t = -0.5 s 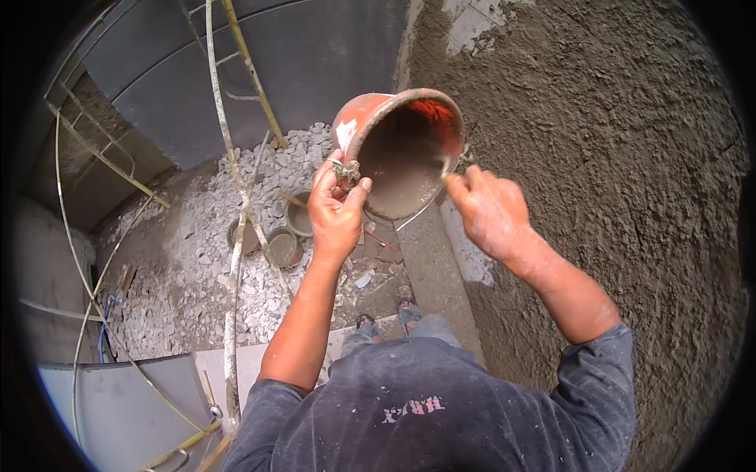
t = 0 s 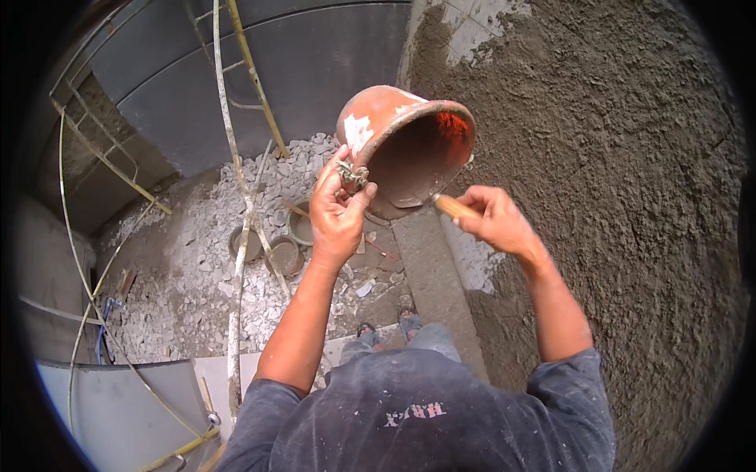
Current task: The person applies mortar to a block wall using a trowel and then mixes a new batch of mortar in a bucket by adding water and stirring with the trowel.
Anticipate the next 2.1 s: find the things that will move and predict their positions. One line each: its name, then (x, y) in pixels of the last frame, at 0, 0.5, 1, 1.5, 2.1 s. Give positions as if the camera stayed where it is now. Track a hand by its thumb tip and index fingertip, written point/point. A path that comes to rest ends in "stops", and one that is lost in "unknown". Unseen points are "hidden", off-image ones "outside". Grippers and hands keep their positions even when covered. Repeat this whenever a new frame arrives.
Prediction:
orange mortar bucket: (406, 147) (319, 176) (305, 257) (367, 248) (331, 249)
wooden-handled trowel: (435, 201) (373, 198) (620, 100) (520, 309) hidden
left hand: (369, 185)/(349, 153) (286, 233)/(281, 237) (280, 314)/(278, 319) (346, 268)/(344, 273) (318, 264)/(319, 265)
right hand: (461, 222)/(460, 211) (442, 235)/(435, 202) (624, 127)/(618, 114) (524, 324)/(527, 323) (475, 345)/(476, 344)

